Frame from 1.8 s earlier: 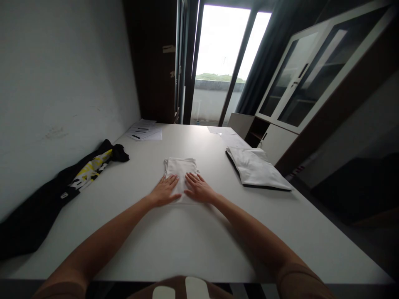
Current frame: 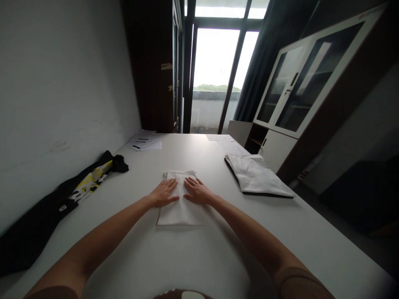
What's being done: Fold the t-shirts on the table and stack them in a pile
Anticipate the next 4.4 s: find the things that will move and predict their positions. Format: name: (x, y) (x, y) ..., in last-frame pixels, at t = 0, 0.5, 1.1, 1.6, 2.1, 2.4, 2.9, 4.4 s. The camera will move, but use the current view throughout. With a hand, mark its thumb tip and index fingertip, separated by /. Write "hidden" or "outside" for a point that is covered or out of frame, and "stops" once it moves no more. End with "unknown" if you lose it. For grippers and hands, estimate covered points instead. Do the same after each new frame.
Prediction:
right hand: (184, 197)/(184, 182) (184, 191)/(184, 178) (184, 185)/(185, 175) (185, 183)/(185, 174) (184, 185)/(184, 175) (185, 186)/(185, 176) (186, 197)/(183, 184) (186, 202)/(186, 187)

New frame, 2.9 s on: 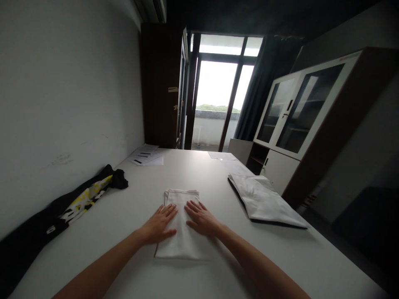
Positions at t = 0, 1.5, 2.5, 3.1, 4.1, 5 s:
folded white t-shirt: (181, 223) (181, 223) (181, 223) (180, 221) (186, 227) (186, 247)
left hand: (176, 229)/(179, 209) (176, 244)/(183, 220) (177, 239)/(178, 215) (169, 221)/(164, 205) (174, 219)/(170, 207) (172, 218)/(179, 216)
right hand: (187, 223)/(185, 206) (188, 228)/(187, 210) (186, 238)/(184, 215) (193, 222)/(197, 208) (200, 217)/(192, 210) (177, 227)/(176, 224)

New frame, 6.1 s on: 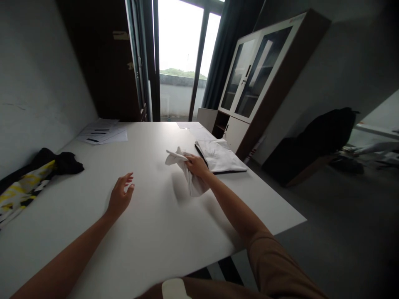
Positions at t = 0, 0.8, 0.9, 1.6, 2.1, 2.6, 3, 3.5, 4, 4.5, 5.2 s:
folded white t-shirt: (190, 172) (216, 151) (215, 151) (220, 152) (216, 152) (217, 152) (213, 154) stops
black t-shirt with yellow and white print: (24, 186) (24, 186) (24, 186) (24, 186) (24, 186) (24, 186) (24, 186) (24, 186) (24, 186) outside (115, 203)
left hand: (133, 183)/(134, 174) (138, 184)/(137, 174) (138, 184)/(137, 174) (138, 184)/(136, 175) (138, 184)/(136, 175) (138, 186)/(137, 176) (138, 187)/(139, 177) (139, 189)/(141, 179) (115, 185)/(115, 177) (36, 198)/(33, 197) (131, 183)/(131, 185)
right hand: (186, 161)/(181, 157) (216, 146)/(219, 143) (218, 148)/(221, 144) (232, 154)/(235, 153) (214, 155)/(217, 154) (221, 165)/(221, 165) (215, 161)/(215, 157) (210, 157)/(212, 152) unknown

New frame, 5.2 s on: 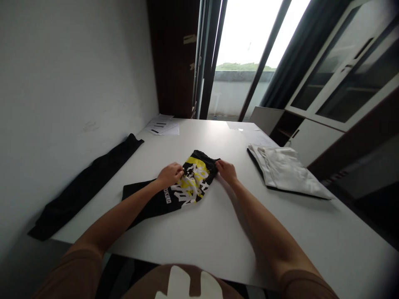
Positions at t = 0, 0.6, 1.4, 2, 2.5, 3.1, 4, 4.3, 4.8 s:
black t-shirt with yellow and white print: (178, 188) (197, 200) (203, 201) (203, 199) (199, 189) (197, 190) (189, 175) (187, 172) (180, 179)
left hand: (184, 174)/(183, 176) (187, 214)/(194, 209) (181, 173)/(184, 171) (176, 170)/(179, 165) (177, 172)/(181, 168) (184, 183)/(191, 182) (174, 175)/(181, 174) (166, 168)/(171, 170) (145, 164)/(150, 162)
right hand: (217, 162)/(215, 165) (203, 166)/(204, 170) (192, 166)/(196, 164) (200, 151)/(198, 154) (231, 158)/(230, 157) (204, 169)/(205, 166) (219, 152)/(218, 151) (178, 178)/(176, 174) (185, 197)/(189, 201)

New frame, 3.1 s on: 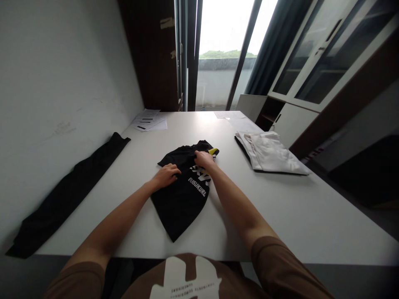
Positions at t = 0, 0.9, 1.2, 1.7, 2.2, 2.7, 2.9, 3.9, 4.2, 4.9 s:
black t-shirt with yellow and white print: (185, 183) (175, 168) (172, 165) (171, 173) (176, 178) (172, 184) (172, 184) (173, 197) (172, 199) (179, 190)
left hand: (175, 177)/(182, 176) (164, 170)/(172, 168) (155, 165)/(161, 165) (134, 163)/(139, 161) (175, 174)/(177, 175) (203, 224)/(207, 214) (216, 238)/(225, 229) (168, 191)/(172, 181) (169, 195)/(176, 185) (152, 149)/(149, 146)
right hand: (194, 161)/(195, 157) (207, 143)/(206, 141) (168, 173)/(166, 169) (176, 191)/(181, 194) (194, 158)/(196, 158) (195, 157)/(197, 152) (197, 157)/(198, 156) (189, 166)/(187, 162) (186, 162)/(182, 161) (210, 150)/(201, 147)

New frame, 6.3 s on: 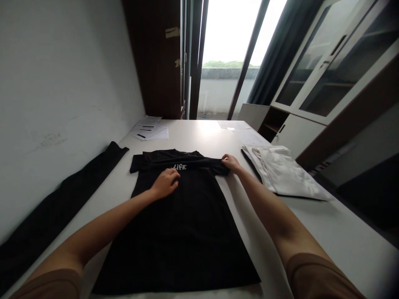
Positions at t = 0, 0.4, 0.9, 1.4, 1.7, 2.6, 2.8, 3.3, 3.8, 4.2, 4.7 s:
black t-shirt with yellow and white print: (181, 208) (183, 213) (181, 213) (185, 191) (185, 186) (186, 214) stops
left hand: (176, 184)/(179, 180) (196, 268)/(210, 240) (185, 181)/(189, 175) (179, 160)/(178, 154) (180, 157)/(176, 151) (153, 165)/(147, 162) (151, 166)/(145, 163) (171, 189)/(171, 178) (171, 199)/(171, 184) (173, 174)/(172, 166) (174, 168)/(171, 161)
right hand: (223, 162)/(222, 161) (226, 161)/(225, 161) (210, 158)/(211, 155) (208, 148)/(208, 148) (206, 147)/(206, 147) (222, 173)/(225, 167) (225, 179)/(228, 171) (208, 195)/(208, 188) (209, 187)/(210, 186) (206, 172)/(207, 167) (203, 167)/(205, 161)

